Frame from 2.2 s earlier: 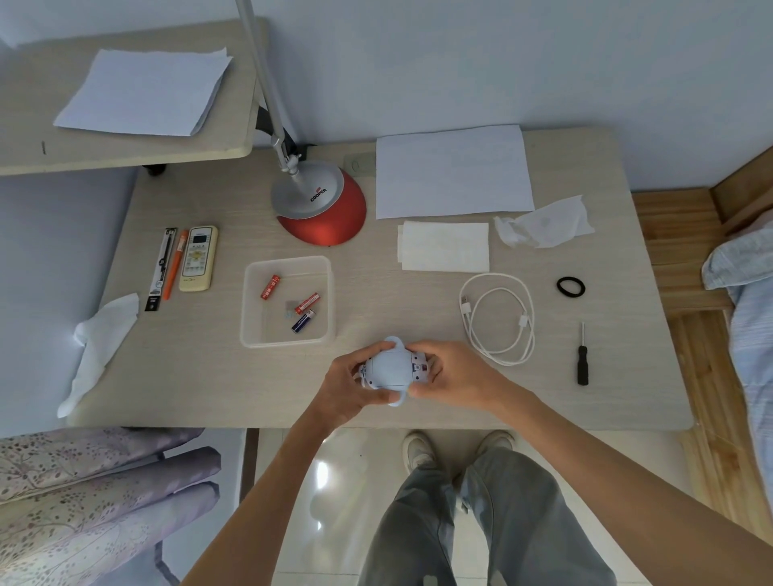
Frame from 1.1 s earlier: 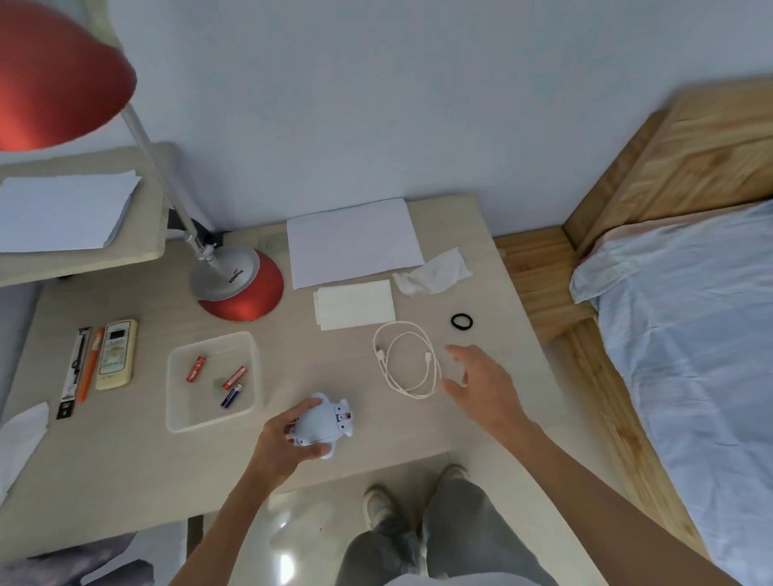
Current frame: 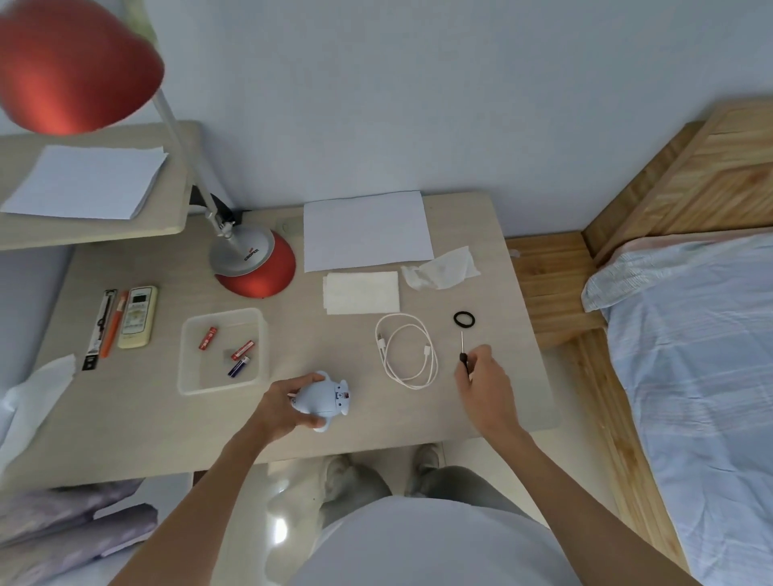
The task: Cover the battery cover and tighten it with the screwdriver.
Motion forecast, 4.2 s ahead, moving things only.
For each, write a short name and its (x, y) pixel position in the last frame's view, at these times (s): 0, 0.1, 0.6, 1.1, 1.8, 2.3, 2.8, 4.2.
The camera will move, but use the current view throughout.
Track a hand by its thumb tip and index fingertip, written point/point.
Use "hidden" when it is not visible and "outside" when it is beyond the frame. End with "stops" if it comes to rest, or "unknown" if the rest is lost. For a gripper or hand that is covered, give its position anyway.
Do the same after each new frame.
small black screwdriver: (464, 356) (442, 355) (358, 390) (352, 390) (351, 390) (351, 392) (354, 389) hidden
right hand: (463, 364)/(471, 367) (439, 359)/(450, 364) (361, 389)/(362, 394) (356, 389)/(358, 396) (357, 392)/(363, 393) (356, 391)/(363, 393) (355, 388)/(365, 389) (361, 382)/(374, 391)

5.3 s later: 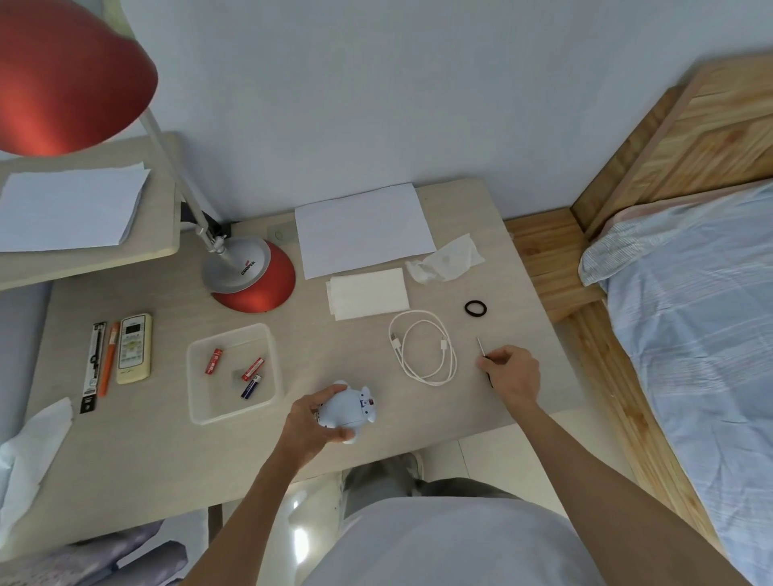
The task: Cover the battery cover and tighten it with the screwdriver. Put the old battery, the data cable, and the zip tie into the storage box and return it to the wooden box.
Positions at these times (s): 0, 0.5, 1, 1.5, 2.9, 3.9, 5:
coiled white data cable: (423, 347) (423, 347) (423, 347) (430, 363) (366, 329) (235, 373) (233, 383)
black ring tie: (475, 308) (475, 308) (475, 308) (472, 311) (417, 292) (259, 347) (243, 372)
left hand: (361, 436)/(345, 393) (370, 374)/(365, 341) (416, 353)/(417, 305) (389, 361)/(414, 320) (324, 328)/(328, 278) (209, 368)/(208, 328) (210, 355)/(194, 329)
right hand: (479, 360)/(486, 361) (503, 317)/(508, 298) (489, 314)/(488, 301) (485, 324)/(483, 317) (433, 298)/(436, 303) (271, 351)/(275, 352) (276, 338)/(283, 309)

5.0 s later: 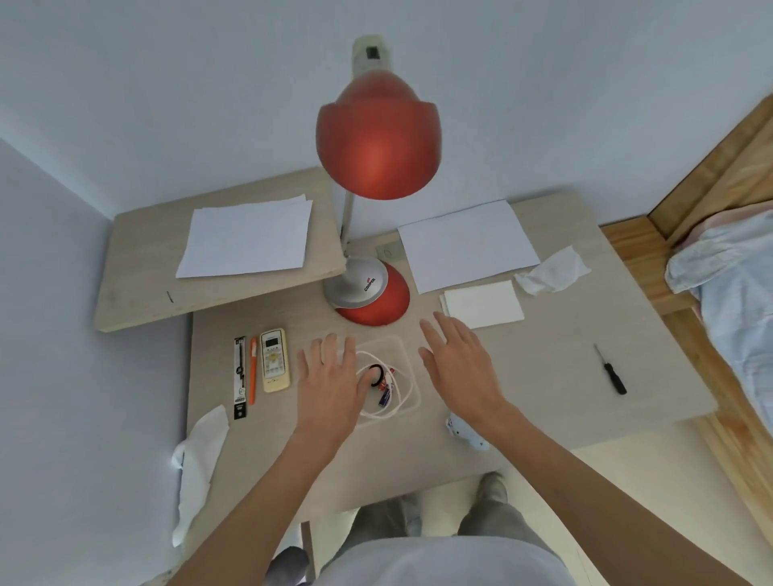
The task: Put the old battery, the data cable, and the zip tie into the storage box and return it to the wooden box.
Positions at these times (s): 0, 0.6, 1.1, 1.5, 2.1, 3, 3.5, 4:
small black screwdriver: (612, 375) (612, 375) (596, 353) (596, 371) (559, 367) (653, 317) outside outside
coiled white data cable: (385, 387) (385, 387) (385, 387) (385, 387) (387, 370) (518, 289) (697, 322) outside
black ring tie: (377, 375) (377, 375) (377, 375) (377, 375) (383, 361) (495, 278) (659, 300) outside
clear plastic storage box: (384, 379) (384, 379) (379, 388) (383, 393) (414, 370) (565, 293) (738, 327) outside
left hand: (367, 364)/(345, 341) (347, 420)/(335, 412) (353, 425)/(344, 410) (352, 428)/(342, 404) (397, 405)/(374, 369) (498, 328)/(491, 289) (619, 342)/(653, 305) outside
right hand: (428, 347)/(430, 321) (606, 395)/(604, 373) (611, 382)/(597, 363) (598, 378)/(592, 363) (558, 368)/(553, 350) (647, 318)/(646, 288) outside outside

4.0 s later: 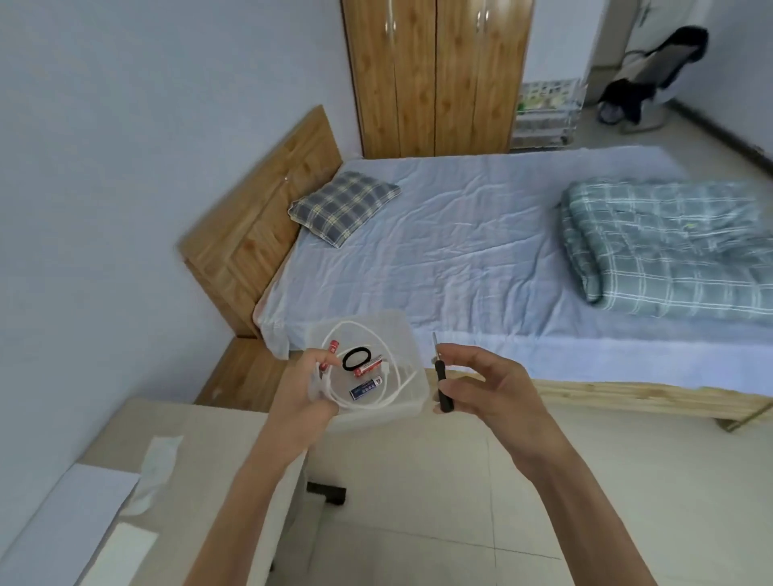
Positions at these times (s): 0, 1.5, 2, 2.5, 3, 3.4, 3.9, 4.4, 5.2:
small black screwdriver: (442, 379) outside outside outside outside outside outside outside outside
coiled white data cable: (365, 366) outside outside outside outside outside outside outside outside
black ring tie: (356, 359) outside outside outside outside outside outside outside outside
clear plastic storage box: (367, 371) outside outside outside outside outside outside outside outside
left hand: (345, 403)/(341, 361) outside outside outside outside outside outside outside outside
right hand: (445, 384)/(440, 353) outside outside outside outside outside outside outside outside

